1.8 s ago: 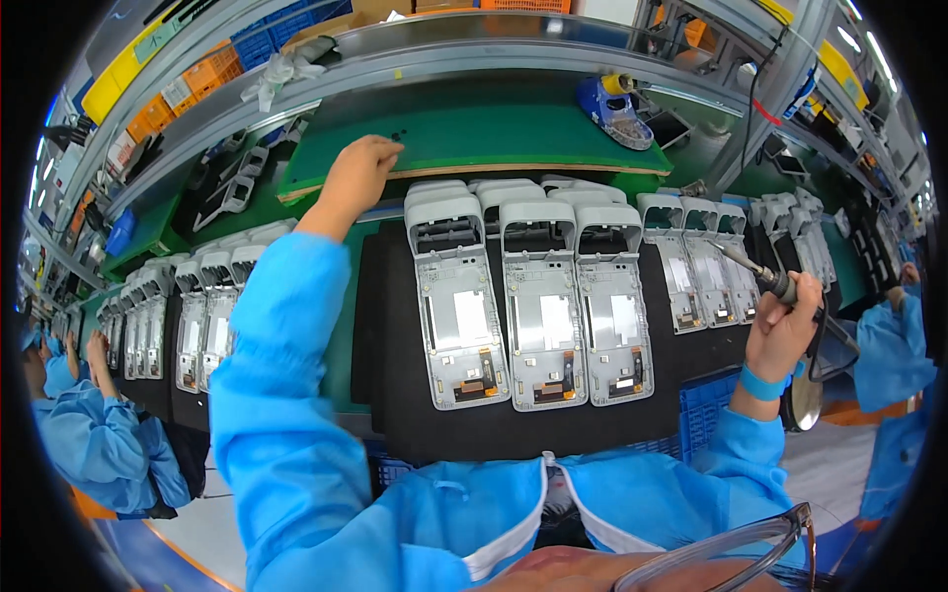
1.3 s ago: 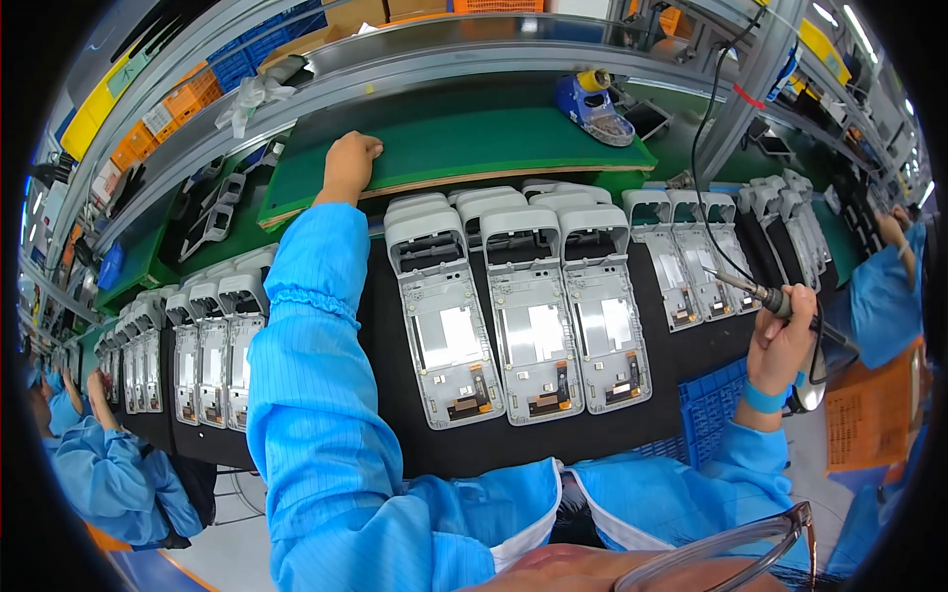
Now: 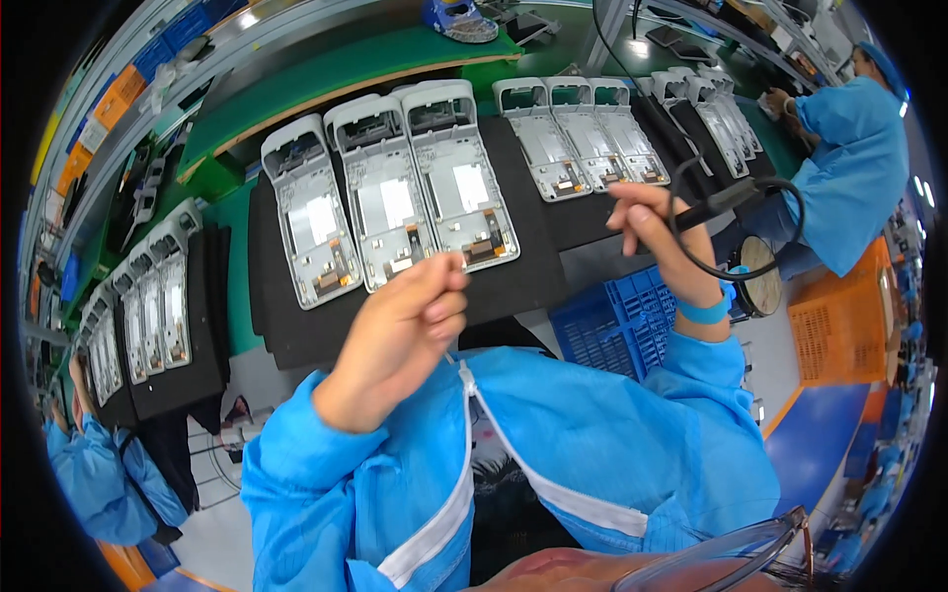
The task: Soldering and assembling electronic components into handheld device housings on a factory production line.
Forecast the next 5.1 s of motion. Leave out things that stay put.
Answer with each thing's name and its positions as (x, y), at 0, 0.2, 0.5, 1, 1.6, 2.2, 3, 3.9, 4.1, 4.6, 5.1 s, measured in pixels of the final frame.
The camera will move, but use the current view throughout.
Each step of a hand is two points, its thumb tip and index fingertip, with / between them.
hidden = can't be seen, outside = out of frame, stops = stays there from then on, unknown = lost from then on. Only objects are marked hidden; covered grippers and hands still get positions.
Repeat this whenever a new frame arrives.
soldering iron: (687, 218) (657, 239) (636, 258) (615, 242) (658, 178) outside outside outside hidden hidden hidden
small black pad: hidden (528, 263) (559, 265) (543, 257) hidden hidden hidden (396, 231) (438, 244) (504, 252) (465, 270)
left hand: (436, 258)/(461, 264) (514, 251)/(538, 267) (548, 257)/(563, 272) (534, 257)/(538, 245) (487, 237)/(499, 224) unknown
right hand: (641, 212)/(617, 194) (590, 255)/(579, 234) (572, 273)/(571, 257) (553, 269)/(555, 254) (653, 130)/(607, 141) outside outside (427, 107)/(422, 102) (450, 248)/(442, 231) (515, 261)/(514, 252) (477, 276)/(478, 268)

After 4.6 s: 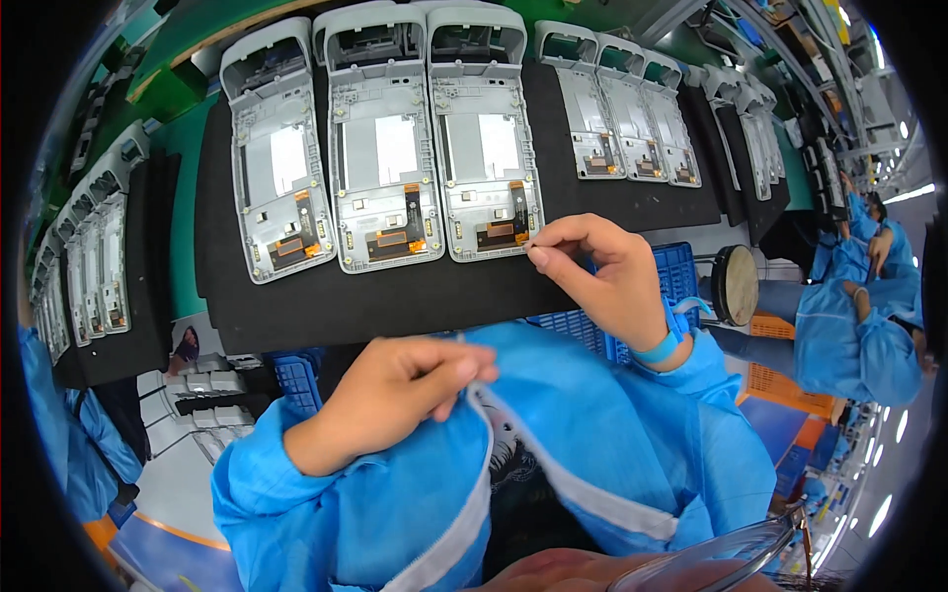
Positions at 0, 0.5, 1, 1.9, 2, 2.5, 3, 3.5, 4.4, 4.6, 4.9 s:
small black pad: (529, 244) (469, 252) (471, 250) (468, 256) (464, 255) hidden hidden hidden hidden hidden hidden
small black pad: hidden hidden hidden hidden hidden (371, 325) (371, 253) (362, 265) hidden hidden hidden
small black pad: hidden hidden hidden hidden hidden (357, 341) hidden hidden (281, 343) (296, 352) (284, 322)
left hand: (468, 356)/(484, 346) (421, 350)/(445, 344) (427, 352)/(448, 344) (384, 347)/(417, 334) (350, 312)/(403, 303) (332, 282)/(402, 262) (272, 332)/(310, 295) (262, 311)/(300, 283) (254, 298)/(304, 270) (252, 300)/(320, 274) (239, 302)/(304, 280)
right hand: (540, 259)/(541, 246) (483, 262)/(487, 252) (484, 262)/(486, 253) (486, 275)/(484, 256) (486, 276)/(487, 254) (407, 323)/(398, 310) (396, 253)/(388, 248) (385, 261)/(372, 258) (369, 307)/(327, 269) (329, 335)/(293, 318) (319, 308)/(286, 301)

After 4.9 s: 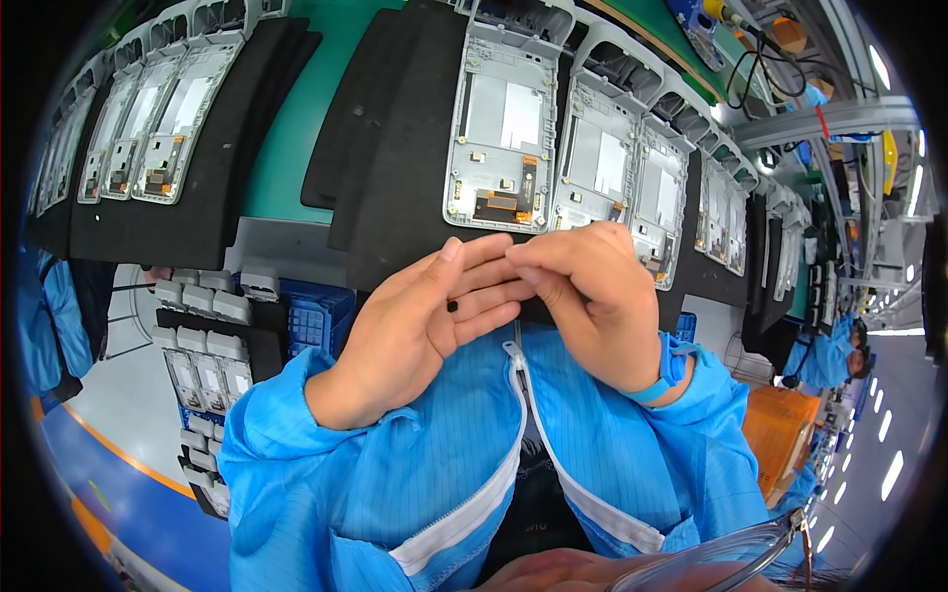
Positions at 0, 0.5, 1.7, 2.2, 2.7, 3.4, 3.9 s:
black foam tray with three housings: (570, 181) (570, 181) (570, 181) (570, 181) (570, 181) (570, 181) (606, 194)
small black pad: (485, 276) (484, 217) (473, 211) (461, 218) (462, 219) hidden hidden
left hand: (443, 233)/(509, 241) (334, 230)/(383, 213) (342, 204)/(365, 192) (342, 203)/(365, 191) (346, 204)/(368, 191) (350, 203)/(373, 191) (443, 167)/(408, 160)
right hand: (543, 277)/(527, 258) (502, 229)/(499, 215) (491, 255)/(476, 212) (480, 228)/(478, 211) (480, 223)/(477, 217) (497, 273)/(487, 215) (710, 263)/(710, 248)

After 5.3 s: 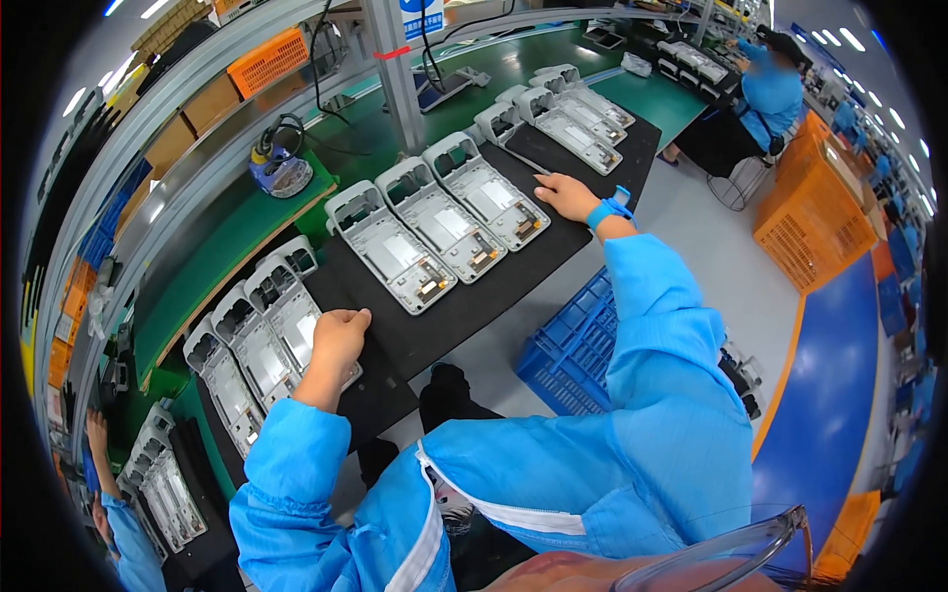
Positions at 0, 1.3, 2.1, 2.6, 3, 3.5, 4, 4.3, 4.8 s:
black foam tray with three housings: (452, 252) (456, 242) (457, 239) (452, 247) (454, 246) (459, 235) (465, 224) (464, 216) (478, 197)
left hand: (367, 309)/(365, 319) (391, 316)/(393, 324) (407, 314)/(393, 318) (406, 314)/(404, 336) (406, 308)/(402, 330) (416, 306)/(395, 309) (427, 290)/(393, 289) (427, 282)/(399, 284) (440, 252)/(425, 258)
right hand: (538, 191)/(536, 177) (544, 192)/(529, 182) (508, 279)/(489, 279) (489, 281)/(482, 275) (502, 267)/(494, 269) (515, 260)/(509, 262) (518, 250)/(516, 250) (514, 242)/(515, 242) (526, 221)/(529, 223)

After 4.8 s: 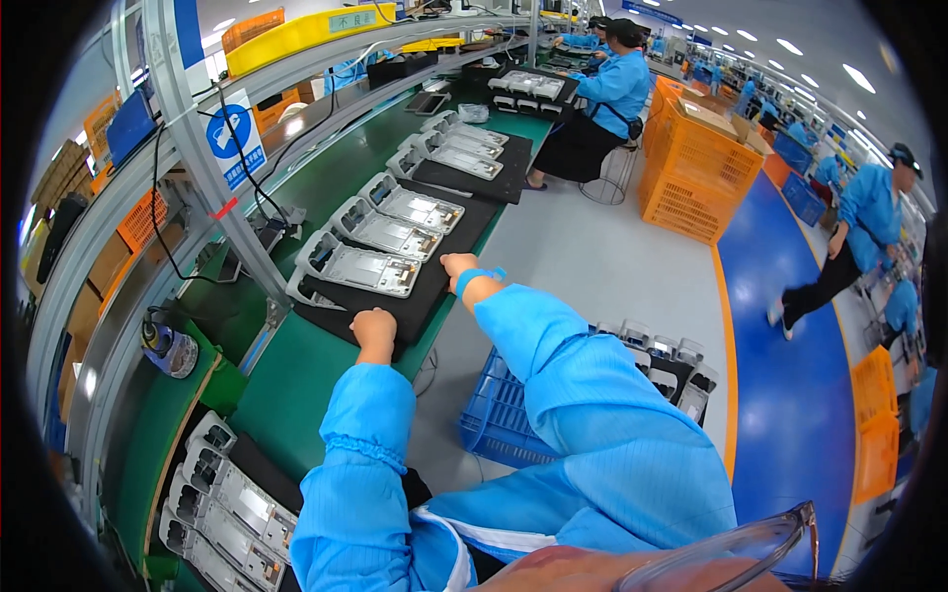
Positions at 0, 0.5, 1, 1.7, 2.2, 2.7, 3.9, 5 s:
soldering iron: (150, 326) (150, 326) (150, 326) (150, 326) (150, 326) (150, 326) hidden (221, 220)
black foam tray with three housings: (394, 249) (383, 258) (402, 223) stops
small black pad: hidden hidden (312, 473) (335, 554) (309, 563) hidden hidden hidden
left hand: (379, 307)/(365, 322) (342, 310)/(349, 321) (255, 459)/(299, 430) (322, 588)/(333, 552) outside/(305, 591) (320, 589)/(302, 576) (298, 564)/(286, 549) (293, 573)/(287, 560)
right hand: (441, 256)/(444, 259) (430, 263)/(436, 259) (335, 412)/(331, 407) (349, 553)/(340, 550) (315, 557)/(311, 558) (312, 562)/(311, 566) (333, 532)/(304, 526) (177, 231)/(187, 245)

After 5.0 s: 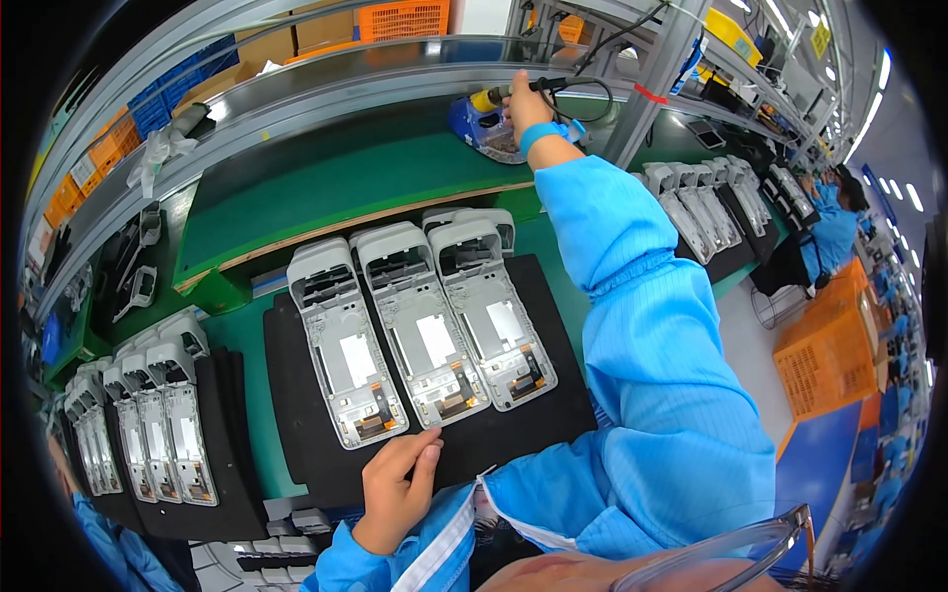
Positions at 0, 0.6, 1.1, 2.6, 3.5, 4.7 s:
soldering iron: (530, 89) (683, 242) (613, 279) (475, 278) (491, 294) (389, 307)
left hand: (433, 448)/(435, 433) (407, 453)/(408, 435) (296, 438)/(293, 421) (273, 405)/(273, 392) (274, 405)/(272, 392) (282, 401)/(279, 389)
right hand: (518, 73)/(511, 90) (668, 214)/(656, 222) (604, 252)/(586, 264) (519, 278)/(524, 279) (509, 309)/(515, 296) (438, 296)/(449, 290)

